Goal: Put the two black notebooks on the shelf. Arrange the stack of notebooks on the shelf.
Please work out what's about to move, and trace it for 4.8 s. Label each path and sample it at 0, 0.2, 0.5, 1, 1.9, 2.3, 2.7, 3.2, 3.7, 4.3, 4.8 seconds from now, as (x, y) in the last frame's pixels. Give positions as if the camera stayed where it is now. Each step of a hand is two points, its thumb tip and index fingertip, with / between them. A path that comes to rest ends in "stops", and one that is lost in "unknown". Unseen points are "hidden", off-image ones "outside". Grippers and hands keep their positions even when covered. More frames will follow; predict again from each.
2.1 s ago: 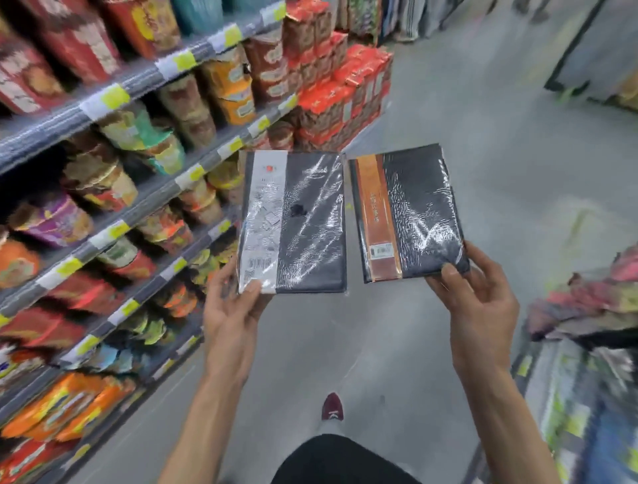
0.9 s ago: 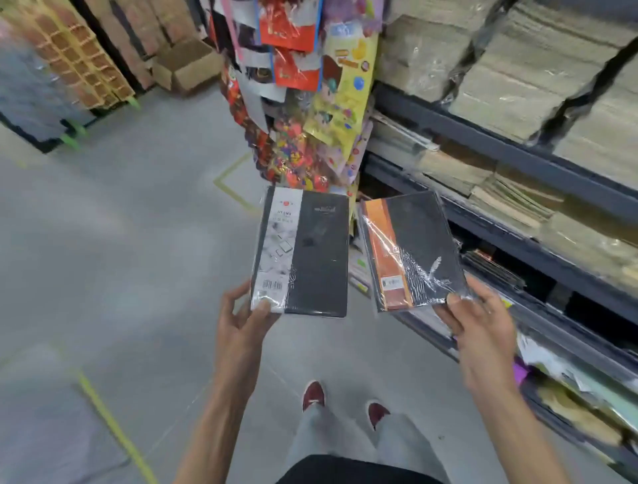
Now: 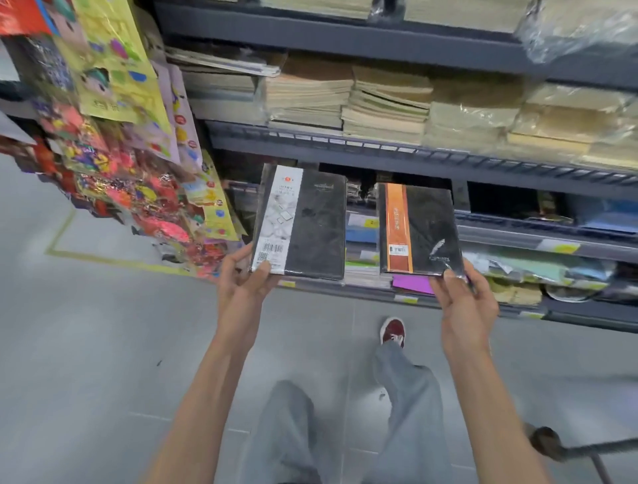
black notebook with white band: (302, 223) (311, 215) (321, 207) (319, 195) (321, 208) (323, 206) (328, 192) (328, 179) stops
black notebook with orange band: (419, 230) (423, 221) (420, 214) (406, 204) (396, 212) (400, 199) (403, 191) (407, 182) (408, 180) (407, 182) (407, 185)
left hand: (266, 265)/(258, 247) (277, 253)/(269, 238) (288, 243)/(279, 230) (290, 216)/(280, 206) (297, 218)/(282, 207) (296, 208)/(285, 206) (301, 194)/(291, 194) (301, 182)/(289, 182) (303, 178)/(290, 175) (301, 178)/(292, 173) (293, 194)/(286, 183)
right hand: (445, 274)/(457, 261) (445, 263)/(461, 252) (439, 255)/(453, 245) (425, 233)/(437, 224) (406, 234)/(424, 227) (415, 217)/(427, 214) (419, 207)/(431, 206) (425, 196)/(436, 191) (426, 192)/(438, 187) (425, 196)/(439, 190) (397, 209)/(402, 203)

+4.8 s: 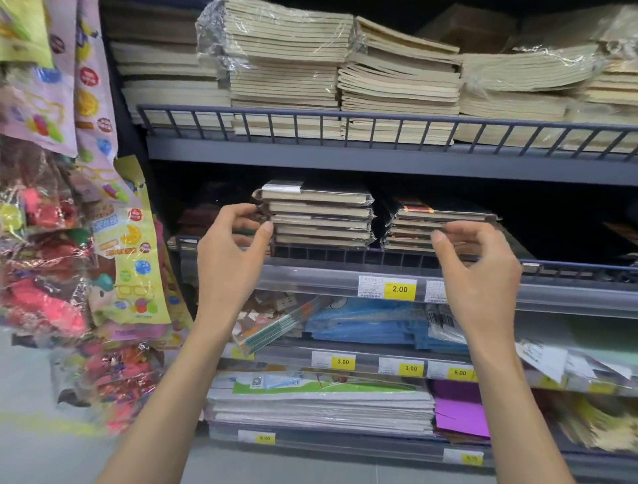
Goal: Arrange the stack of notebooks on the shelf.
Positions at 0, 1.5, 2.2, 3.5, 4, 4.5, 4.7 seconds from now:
stack of black notebooks with white bands: (319, 224) (317, 221) (315, 237) stops
left hand: (267, 219)/(256, 204) (275, 230)/(270, 237) (275, 240)/(264, 243) (275, 236)/(271, 240) stops
right hand: (441, 230)/(446, 224) (354, 236)/(367, 254) (343, 245)/(360, 241) (355, 241)/(363, 240) (353, 242)/(360, 243) (349, 238)/(362, 233) (350, 240)/(360, 237)

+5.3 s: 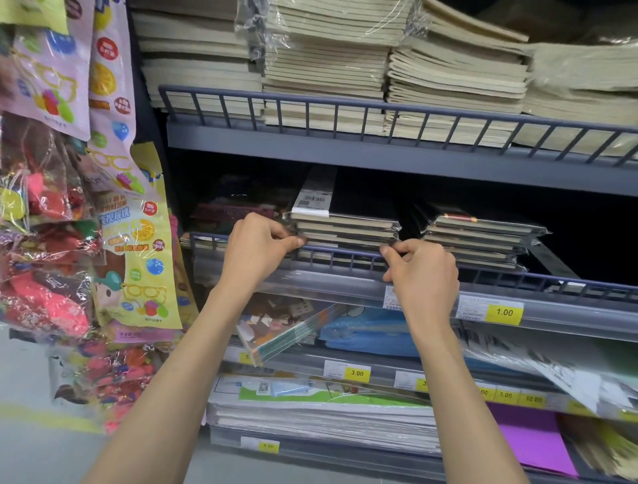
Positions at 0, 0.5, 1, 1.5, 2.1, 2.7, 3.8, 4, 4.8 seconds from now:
left hand: (305, 235)/(294, 242) (301, 228)/(290, 231) (302, 228)/(292, 230) (295, 217)/(291, 220) (297, 218)/(295, 221) (298, 223)/(296, 226) (300, 227)/(293, 235) (307, 229)/(292, 243) (299, 236)/(294, 237)
right hand: (389, 241)/(388, 251) (387, 234)/(398, 228) (388, 233)/(394, 231) (389, 219)/(398, 216) (390, 221)/(389, 231) (392, 229)/(393, 231) (389, 240)/(386, 258) (387, 241)/(388, 255) (393, 250)/(391, 261)

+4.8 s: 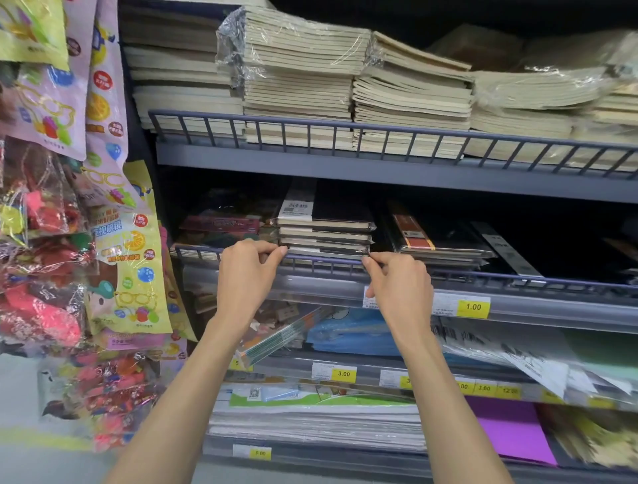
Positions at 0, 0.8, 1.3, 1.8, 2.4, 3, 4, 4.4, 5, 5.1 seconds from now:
stack of black notebooks with white bands: (324, 242) (339, 242) stops
stack of black notebooks with orange bands: (446, 261) (446, 261) (455, 260) (459, 257) (461, 259) (467, 262) (478, 262) stops
left hand: (281, 243)/(277, 244) (380, 260)/(374, 256) (406, 256)/(389, 248) (397, 249)/(386, 262) (399, 251)/(389, 257) (403, 257)/(379, 276) (410, 246)/(392, 239) (405, 237)/(394, 243) (408, 243)/(392, 235) (407, 241)/(391, 232)
right hand: (368, 253)/(368, 264) (440, 265)/(449, 264) (465, 263)/(475, 255) (463, 260)/(462, 265) (465, 260)/(466, 267) (465, 264)/(468, 286) (476, 254)/(479, 250) (476, 247)/(475, 250) (473, 248)/(478, 239) (473, 249)/(474, 242)

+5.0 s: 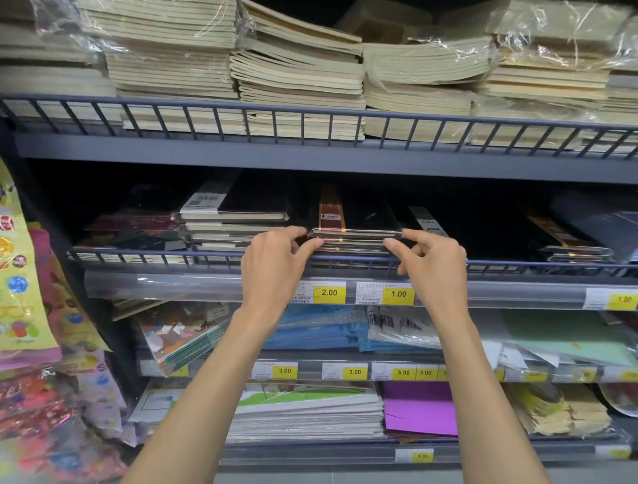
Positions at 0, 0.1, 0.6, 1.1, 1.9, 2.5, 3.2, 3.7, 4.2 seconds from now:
stack of black notebooks with white bands: (227, 234) (227, 234) (227, 234) (227, 234) (209, 233) (213, 236) (209, 236) (201, 235) (203, 237)
stack of black notebooks with orange bands: (353, 245) (352, 245) (352, 245) (284, 245) stops
left hand: (322, 232)/(310, 225) (321, 230)/(308, 222) (319, 231)/(307, 226) (233, 222)/(236, 222) (186, 217)/(177, 215) (189, 222)/(185, 223) (191, 225)/(181, 223) (180, 213)/(171, 207) (180, 218)/(176, 215)
right hand: (389, 234)/(399, 224) (390, 235)/(395, 228) (388, 235)/(396, 228) (326, 229)/(328, 227) (270, 222)/(286, 215) (272, 229)/(284, 224) (280, 230)/(286, 252) (275, 218)/(282, 229) (276, 224)/(287, 217)

